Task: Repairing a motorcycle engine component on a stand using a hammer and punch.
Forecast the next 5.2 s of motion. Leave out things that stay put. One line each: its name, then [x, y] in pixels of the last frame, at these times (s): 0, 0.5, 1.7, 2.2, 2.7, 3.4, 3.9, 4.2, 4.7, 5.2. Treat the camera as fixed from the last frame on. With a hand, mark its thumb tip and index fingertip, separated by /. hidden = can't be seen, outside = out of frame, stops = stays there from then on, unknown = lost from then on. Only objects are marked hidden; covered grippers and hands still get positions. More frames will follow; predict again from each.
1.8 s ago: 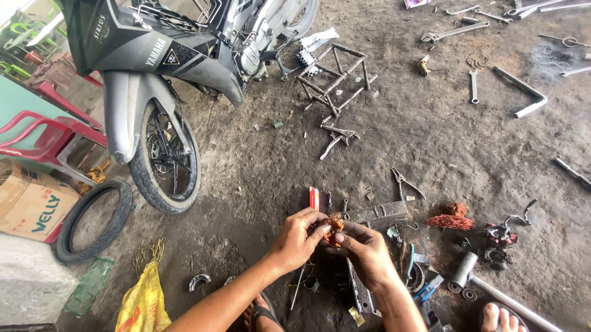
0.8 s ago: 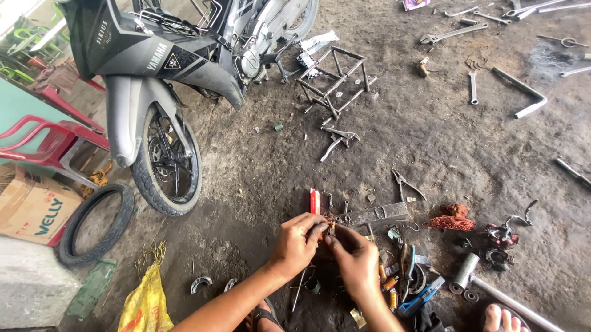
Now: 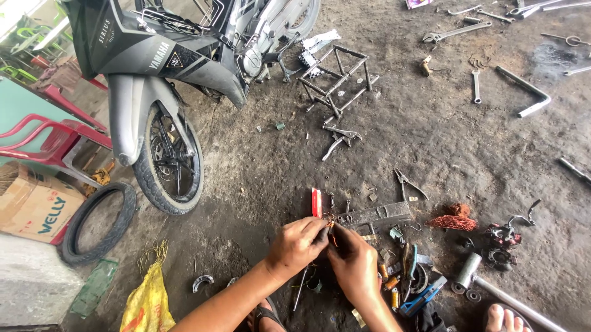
left hand: [325, 232]/[324, 221] [325, 235]/[320, 221] [327, 230]/[324, 218] [320, 234]/[323, 224] [318, 239]/[320, 224] [325, 248]/[328, 226] [326, 241]/[322, 224] [320, 230]/[321, 223] [323, 238]/[322, 227] [319, 230]/[320, 224]
right hand: [331, 248]/[337, 223] [329, 249]/[331, 229] [328, 241]/[328, 225] [337, 233]/[327, 226] [330, 233]/[325, 230] [336, 232]/[329, 229] stops

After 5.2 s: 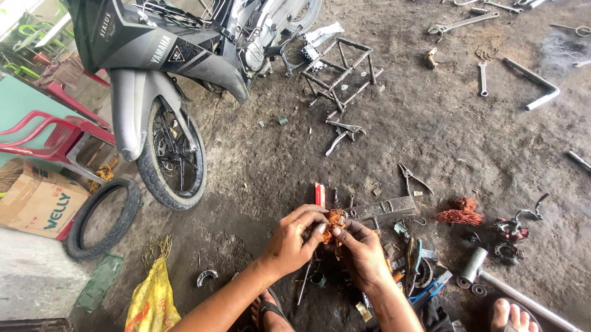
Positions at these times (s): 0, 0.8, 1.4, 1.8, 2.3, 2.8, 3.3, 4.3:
small copper-wire coil part: [334, 227] [332, 227] [318, 227] [315, 232] [318, 236] [321, 230] [327, 233] [324, 234]
left hand: [322, 227]/[322, 221] [325, 218]/[318, 196] [313, 208]/[319, 199] [308, 205]/[313, 195] [311, 207]/[320, 211] [312, 206]/[318, 210] [315, 211]/[315, 215] [314, 209]/[316, 205]
right hand: [337, 229]/[331, 222] [337, 227]/[333, 225] [316, 240]/[318, 230] [328, 235]/[318, 226] [329, 233]/[315, 232] [331, 231]/[321, 231] [340, 228]/[324, 234] [336, 230]/[323, 219]

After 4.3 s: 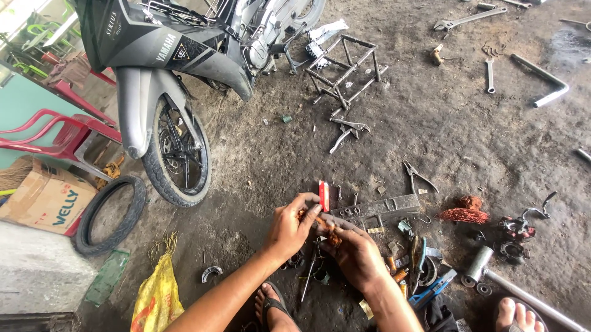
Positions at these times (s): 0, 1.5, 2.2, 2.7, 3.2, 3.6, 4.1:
small copper-wire coil part: [328, 231] [327, 222] [341, 225] [336, 227] [339, 221] [337, 225] [338, 229]
left hand: [318, 207]/[319, 203] [335, 227]/[335, 213] [341, 224]/[344, 216] [339, 226]/[343, 220] [337, 231]/[337, 219] [336, 229]/[337, 217] [337, 229]/[341, 223]
right hand: [340, 228]/[327, 217] [342, 225]/[342, 221] [357, 228]/[355, 221] [354, 227]/[353, 222] [346, 233]/[348, 226] [350, 232]/[349, 224] [352, 231]/[352, 223]

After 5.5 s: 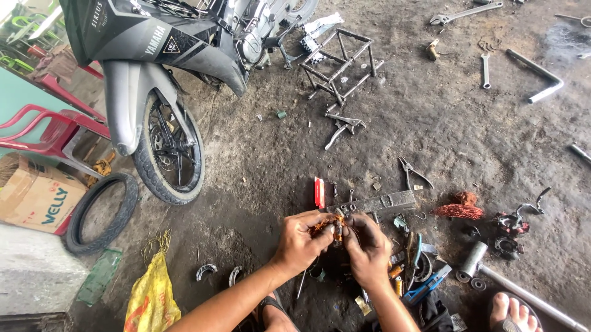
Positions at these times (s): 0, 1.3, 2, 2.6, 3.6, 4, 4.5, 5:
left hand: [332, 230]/[336, 220] [326, 227]/[325, 216] [332, 242]/[332, 221] [326, 241]/[327, 225] [331, 232]/[327, 217] [323, 226]/[323, 218] [330, 231]/[324, 217] [331, 228]/[329, 221]
right hand: [348, 232]/[349, 221] [339, 222]/[336, 217] [344, 225]/[339, 222] [338, 232]/[336, 231] [334, 237]/[334, 223] [343, 229]/[334, 222] [344, 227]/[335, 223] [341, 222]/[336, 227]

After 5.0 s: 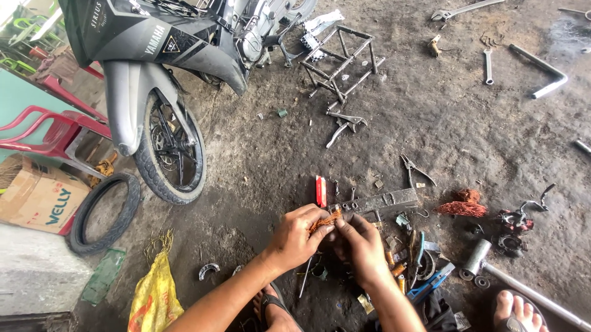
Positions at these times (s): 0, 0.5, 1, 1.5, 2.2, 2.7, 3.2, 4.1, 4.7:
small copper-wire coil part: [326, 220] [323, 218] [320, 218] [329, 213] [320, 215] [311, 215] [308, 213] [306, 211] [309, 208]
red-handled cutting pliers: hidden hidden hidden hidden outside outside [347, 318] [316, 243] [321, 246]
left hand: [331, 227]/[329, 220] [329, 226]/[329, 219] [326, 224]/[322, 213] [327, 223]/[327, 218] [316, 217]/[315, 212] [314, 218]/[312, 211] [312, 215]/[311, 212] [298, 218]/[301, 211] [297, 217]/[302, 209]
right hand: [341, 221]/[337, 225] [342, 220]/[335, 218] [339, 224]/[334, 219] [336, 223]/[335, 216] [357, 228]/[369, 220] [361, 287]/[361, 286] unknown

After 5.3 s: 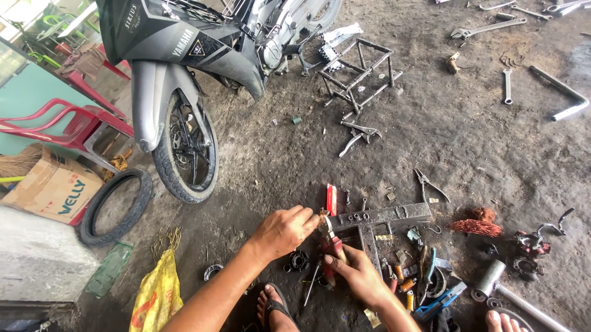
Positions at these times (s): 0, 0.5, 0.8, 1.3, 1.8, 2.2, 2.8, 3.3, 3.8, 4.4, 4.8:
small copper-wire coil part: [322, 215] [318, 220] [307, 208] [317, 211] [321, 216] [323, 221] [315, 214] [309, 218] [309, 223] [308, 224] [306, 219]
red-handled cutting pliers: [334, 249] [335, 247] [325, 260] [320, 256] [318, 256] [324, 257] [313, 260] [318, 257] [312, 259] [312, 259] [307, 264]
left hand: [312, 221]/[315, 217] [310, 219]/[313, 215] [304, 209]/[305, 203] [308, 219]/[312, 213] [306, 222]/[311, 216] [309, 226]/[311, 219] [305, 212]/[306, 206] [308, 219]/[308, 213] stops
right hand: [328, 259]/[326, 260] [328, 253]/[330, 258] [324, 264]/[315, 259] [316, 261]/[308, 259] [313, 257]/[307, 257] [314, 258]/[311, 265] [310, 262]/[302, 258] [316, 255]/[307, 261] [312, 258]/[302, 256] [312, 259]/[302, 259] [308, 264]/[297, 261]

